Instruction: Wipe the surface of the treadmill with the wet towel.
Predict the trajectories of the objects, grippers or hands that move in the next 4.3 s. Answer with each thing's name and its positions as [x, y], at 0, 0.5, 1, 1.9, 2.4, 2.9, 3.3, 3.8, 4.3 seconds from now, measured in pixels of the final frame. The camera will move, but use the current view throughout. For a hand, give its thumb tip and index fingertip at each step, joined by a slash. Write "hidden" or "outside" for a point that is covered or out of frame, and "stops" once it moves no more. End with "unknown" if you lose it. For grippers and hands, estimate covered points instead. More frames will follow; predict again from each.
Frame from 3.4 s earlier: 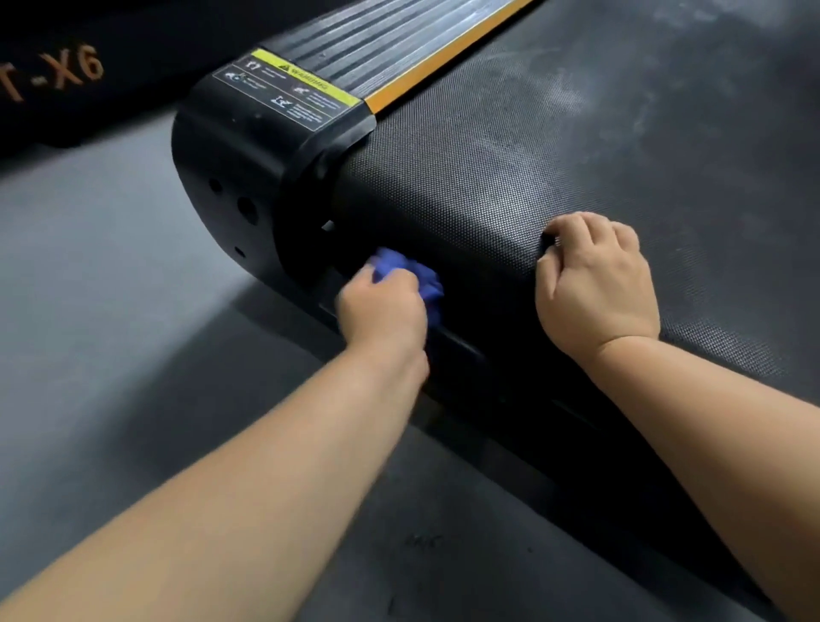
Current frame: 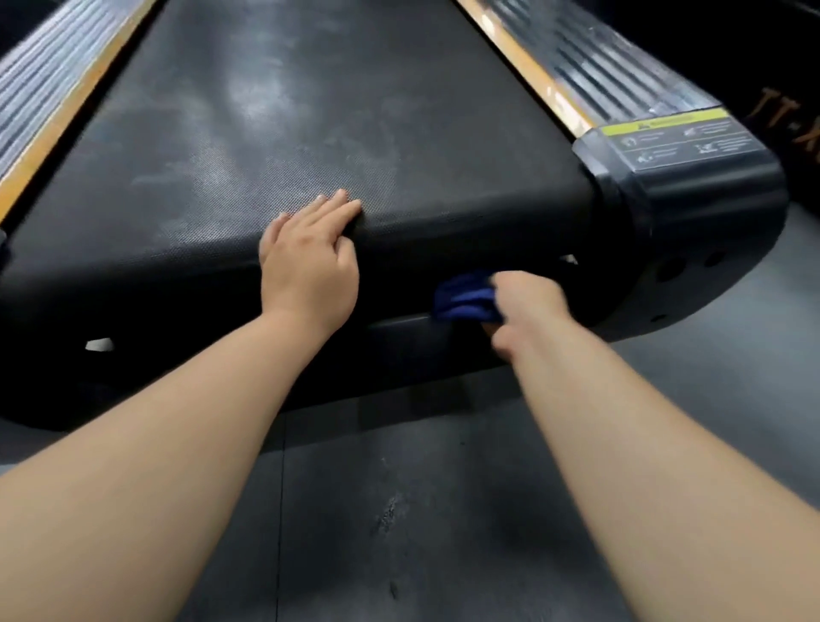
blue towel: [465, 299] [509, 272] [451, 256] [516, 283] [516, 286] [529, 155] [491, 139] [481, 153] [455, 137]
left hand: [336, 237]/[357, 196] [333, 237]/[355, 197] [308, 240]/[344, 214] [410, 236]/[425, 189] [408, 237]/[423, 189] [414, 192]/[426, 187] [420, 177]/[425, 157] [411, 167]/[405, 146] [408, 163]/[404, 142]
right hand: [489, 287]/[490, 284] [539, 235]/[530, 241] [447, 279]/[445, 249] [528, 283]/[539, 261] [514, 284]/[520, 258] [510, 165]/[507, 149] [491, 149]/[466, 149] [487, 169]/[454, 168] [465, 144]/[434, 148]

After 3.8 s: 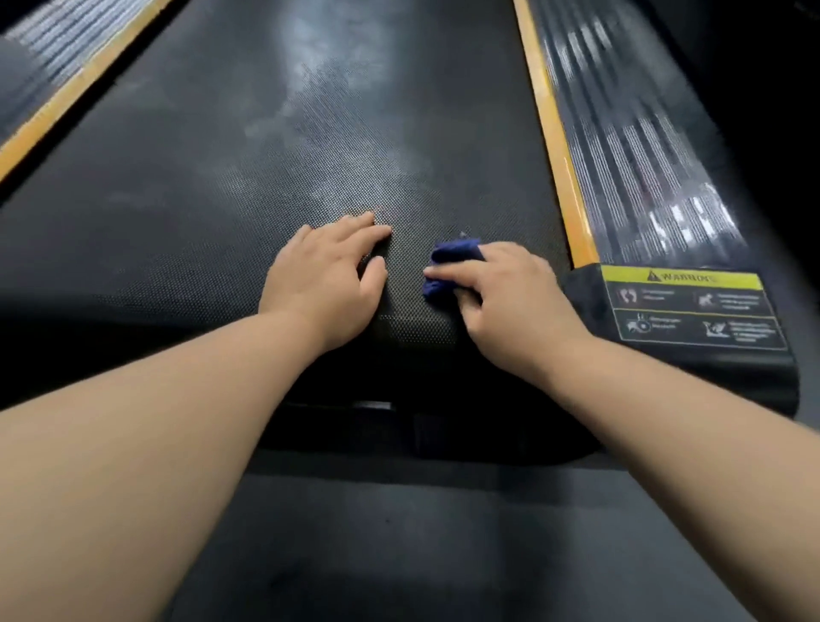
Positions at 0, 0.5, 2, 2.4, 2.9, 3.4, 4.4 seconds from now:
blue towel: [455, 265] [435, 236] [471, 228] [487, 222] [481, 236] [470, 241] [244, 269]
left hand: [381, 255]/[388, 222] [379, 251]/[389, 216] [391, 257]/[396, 218] [391, 253]/[396, 218] [391, 255]/[399, 219] [392, 247]/[397, 213] [184, 234]/[203, 218]
right hand: [454, 288]/[424, 271] [438, 254]/[416, 235] [467, 248]/[448, 224] [479, 237]/[459, 223] [469, 255]/[452, 237] [454, 262]/[448, 241] [252, 294]/[237, 265]

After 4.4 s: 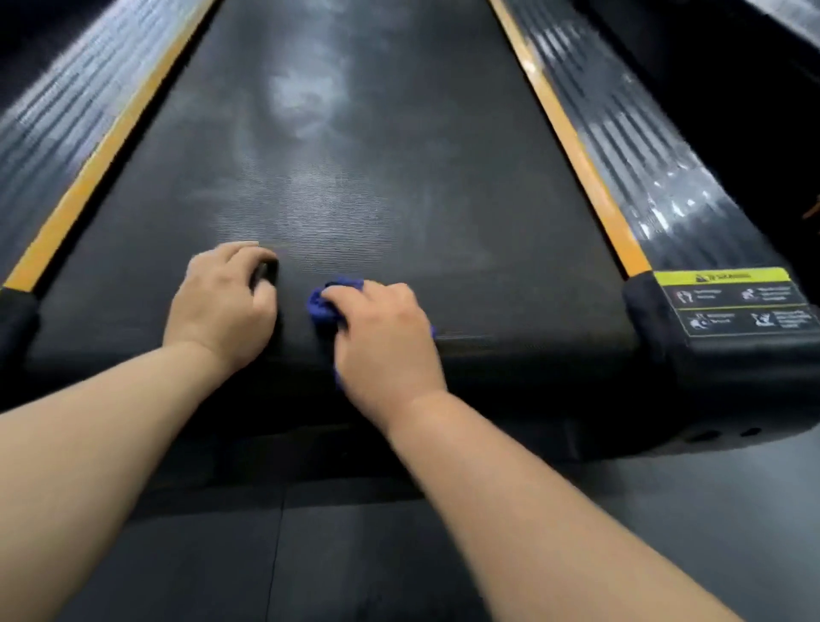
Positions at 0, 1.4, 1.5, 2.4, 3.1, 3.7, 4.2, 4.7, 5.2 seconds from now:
blue towel: [336, 305] [150, 302] [159, 257] [129, 281] [174, 287] [26, 405] [73, 382] [104, 377] [93, 373]
left hand: [262, 277]/[271, 259] [21, 381]/[31, 341] [24, 386]/[34, 340] [146, 299]/[100, 230] [177, 317]/[177, 314] [52, 418]/[56, 402] [103, 372]/[85, 381] [138, 391]/[93, 358] [135, 391]/[116, 344]
right hand: [346, 329]/[327, 302] [175, 297]/[133, 292] [166, 248]/[134, 245] [194, 274]/[157, 246] [203, 268]/[162, 229] [228, 285]/[219, 274] [220, 292]/[221, 286] [222, 292]/[216, 291] [272, 287]/[253, 282]

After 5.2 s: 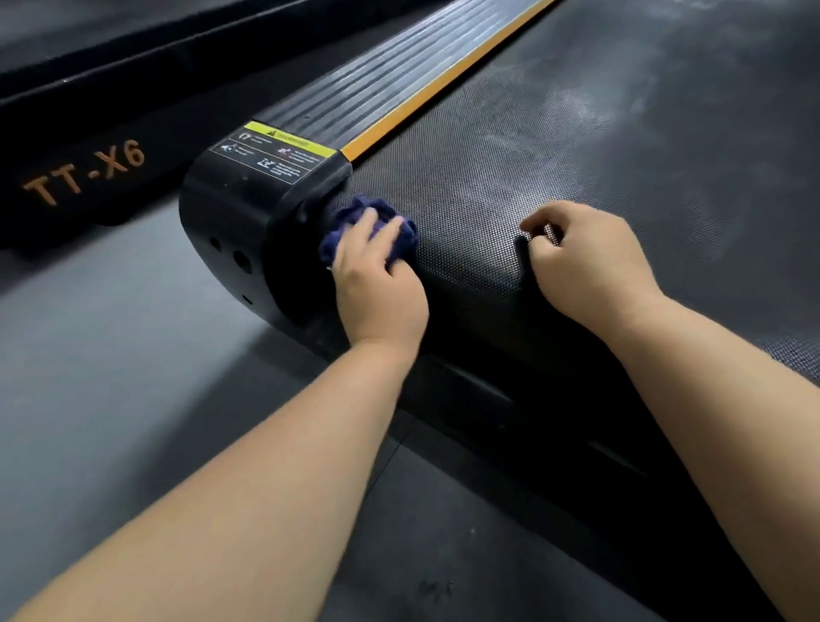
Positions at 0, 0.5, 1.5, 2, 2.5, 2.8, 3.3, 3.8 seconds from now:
blue towel: [368, 235] [338, 245] [354, 280] [358, 285] [420, 344] [466, 364] [741, 525] [676, 461]
left hand: [385, 264]/[390, 222] [352, 274]/[336, 250] [339, 278]/[343, 280] [349, 285]/[348, 290] [410, 332]/[412, 314] [447, 353]/[458, 322] [674, 383]/[757, 359] [663, 342]/[731, 330]
right hand: [541, 228]/[521, 219] [551, 220]/[536, 211] [478, 217]/[470, 215] [485, 218]/[470, 224] [569, 224]/[542, 236] [459, 311]/[422, 329] [741, 507]/[768, 480] [670, 460]/[686, 432]

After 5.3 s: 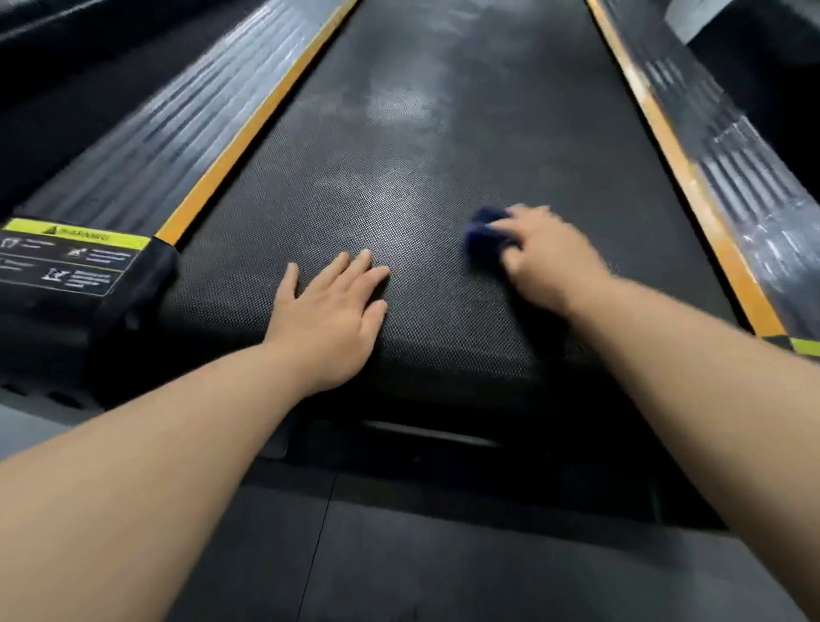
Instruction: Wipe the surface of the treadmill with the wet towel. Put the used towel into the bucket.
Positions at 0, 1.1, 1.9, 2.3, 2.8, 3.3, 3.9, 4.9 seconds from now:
blue towel: [489, 237] outside hidden hidden hidden hidden hidden hidden
left hand: [381, 295]/[387, 259] outside unknown
right hand: [513, 248]/[488, 232] outside unknown

